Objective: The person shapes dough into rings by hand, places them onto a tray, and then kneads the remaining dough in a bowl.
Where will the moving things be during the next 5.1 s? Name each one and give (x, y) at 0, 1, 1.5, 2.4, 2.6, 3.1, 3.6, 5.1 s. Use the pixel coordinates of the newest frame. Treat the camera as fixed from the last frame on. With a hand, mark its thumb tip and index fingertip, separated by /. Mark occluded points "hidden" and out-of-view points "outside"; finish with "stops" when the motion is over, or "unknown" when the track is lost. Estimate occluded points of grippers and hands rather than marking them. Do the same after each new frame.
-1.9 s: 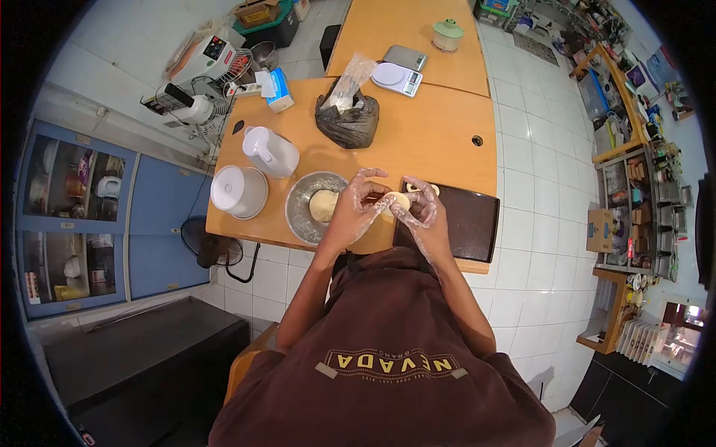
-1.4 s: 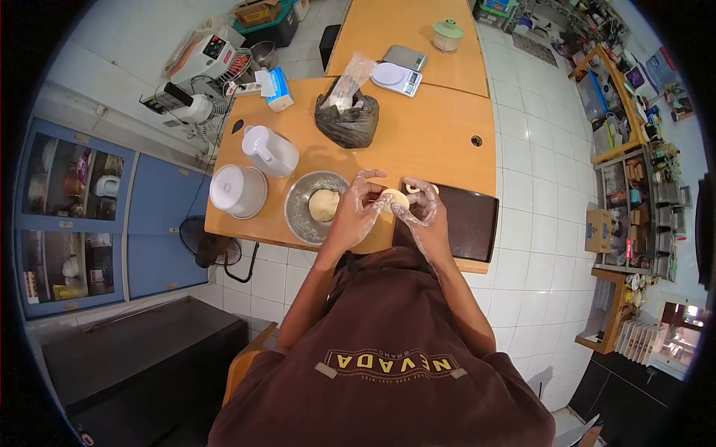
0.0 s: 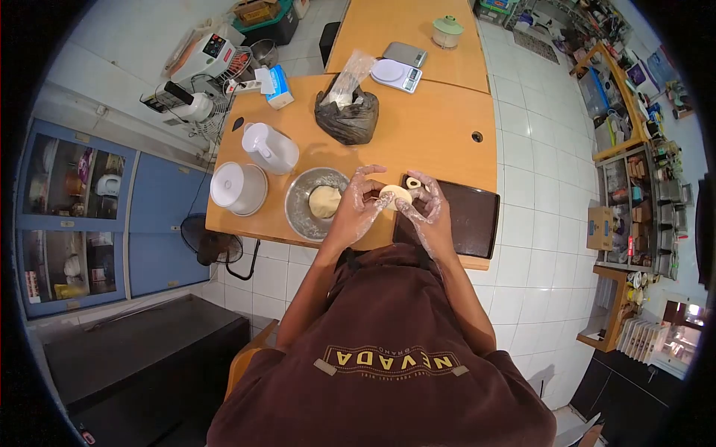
left hand: (391, 196)/(385, 171) (392, 196)/(385, 175) (389, 200)/(389, 174) (393, 199)/(392, 182) stops

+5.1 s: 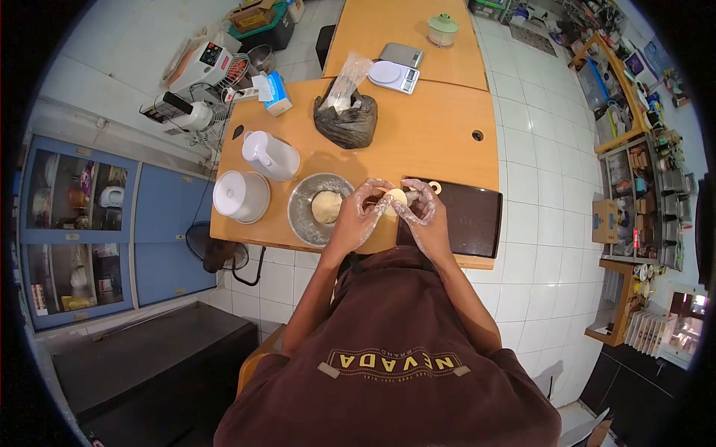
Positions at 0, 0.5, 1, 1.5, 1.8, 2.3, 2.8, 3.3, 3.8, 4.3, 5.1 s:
small piece of pale dough: (396, 199) (393, 197) (390, 202) (393, 200) (397, 198) (388, 200) (360, 195) (312, 182) (261, 178) (259, 185) (262, 187)
left hand: (390, 203)/(390, 190) (386, 207)/(388, 192) (380, 209)/(385, 190) (388, 206)/(390, 193) (390, 207)/(390, 198) (380, 204)/(383, 195) (354, 195)/(357, 193) (309, 193)/(316, 186) (256, 185)/(255, 171) (255, 190)/(258, 174) (257, 186)/(266, 179)
right hand: (396, 204)/(402, 183) (400, 205)/(402, 191) (394, 207)/(399, 189) (393, 207)/(398, 188) (398, 202)/(405, 183) (390, 206)/(396, 182) (361, 200)/(369, 175) (309, 187)/(317, 159) (264, 185)/(268, 159) (260, 189)/(267, 168) (263, 196)/(270, 176)

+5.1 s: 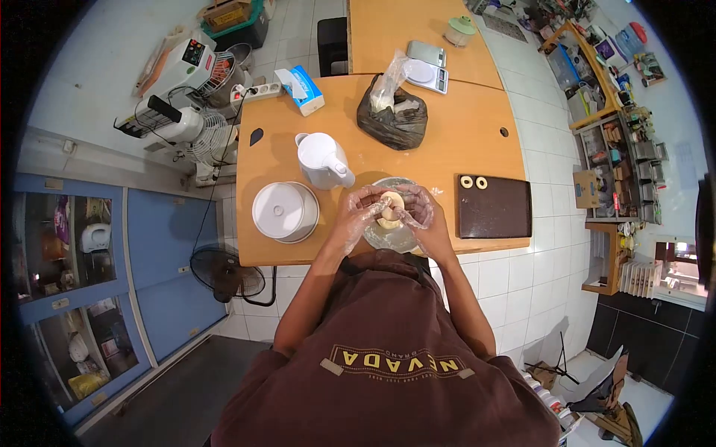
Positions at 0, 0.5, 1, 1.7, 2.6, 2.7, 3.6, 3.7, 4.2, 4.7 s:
left hand: (387, 202)/(391, 192) (385, 211)/(388, 199) (386, 208)/(394, 196) (390, 203)/(393, 191) (391, 212)/(390, 198) (389, 210)/(388, 196) (387, 214)/(383, 205) (390, 216)/(386, 206) (393, 216)/(394, 211) (392, 210)/(394, 211)
right hand: (396, 212)/(399, 188) (397, 213)/(399, 197) (406, 207)/(398, 199) (411, 205)/(399, 193) (405, 212)/(405, 197) stops

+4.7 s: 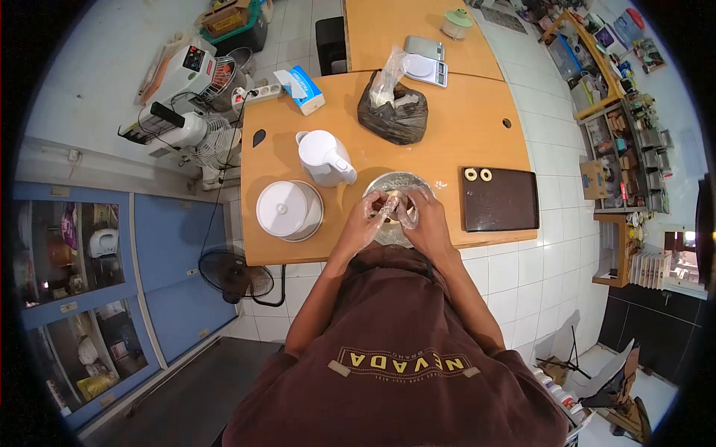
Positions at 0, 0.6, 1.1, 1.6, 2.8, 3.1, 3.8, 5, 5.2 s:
left hand: (392, 203)/(395, 204) (389, 195)/(388, 191) (384, 195)/(382, 197) (384, 196)/(381, 198) (387, 202)/(388, 200) (383, 197)/(385, 195) (369, 193)/(371, 190) (376, 198)/(377, 187) (377, 194)/(378, 185)
right hand: (402, 207)/(404, 191) (400, 207)/(399, 193) (398, 209)/(398, 192) (393, 213)/(392, 199) (401, 204)/(396, 196) (406, 204)/(401, 193) (387, 206)/(389, 188) (384, 198)/(384, 184) (389, 194)/(390, 180)

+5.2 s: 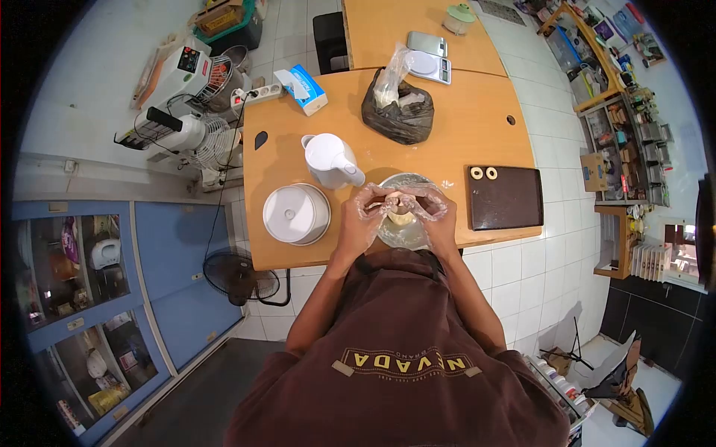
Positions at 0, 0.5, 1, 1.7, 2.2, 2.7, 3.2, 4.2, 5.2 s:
left hand: (392, 203)/(392, 194) (395, 203)/(392, 199) (400, 200)/(401, 192) (395, 194)/(393, 190) (397, 196)/(397, 192) (395, 196)/(391, 179) (406, 201)/(405, 185) (409, 203)/(407, 186) (397, 194)/(396, 181)
right hand: (404, 203)/(404, 189) (411, 207)/(408, 191) (413, 205)/(411, 192) (412, 202)/(410, 189) (420, 201)/(417, 190) (413, 197)/(419, 174) (419, 199)/(417, 184) (421, 200)/(421, 189) (415, 198)/(416, 183)

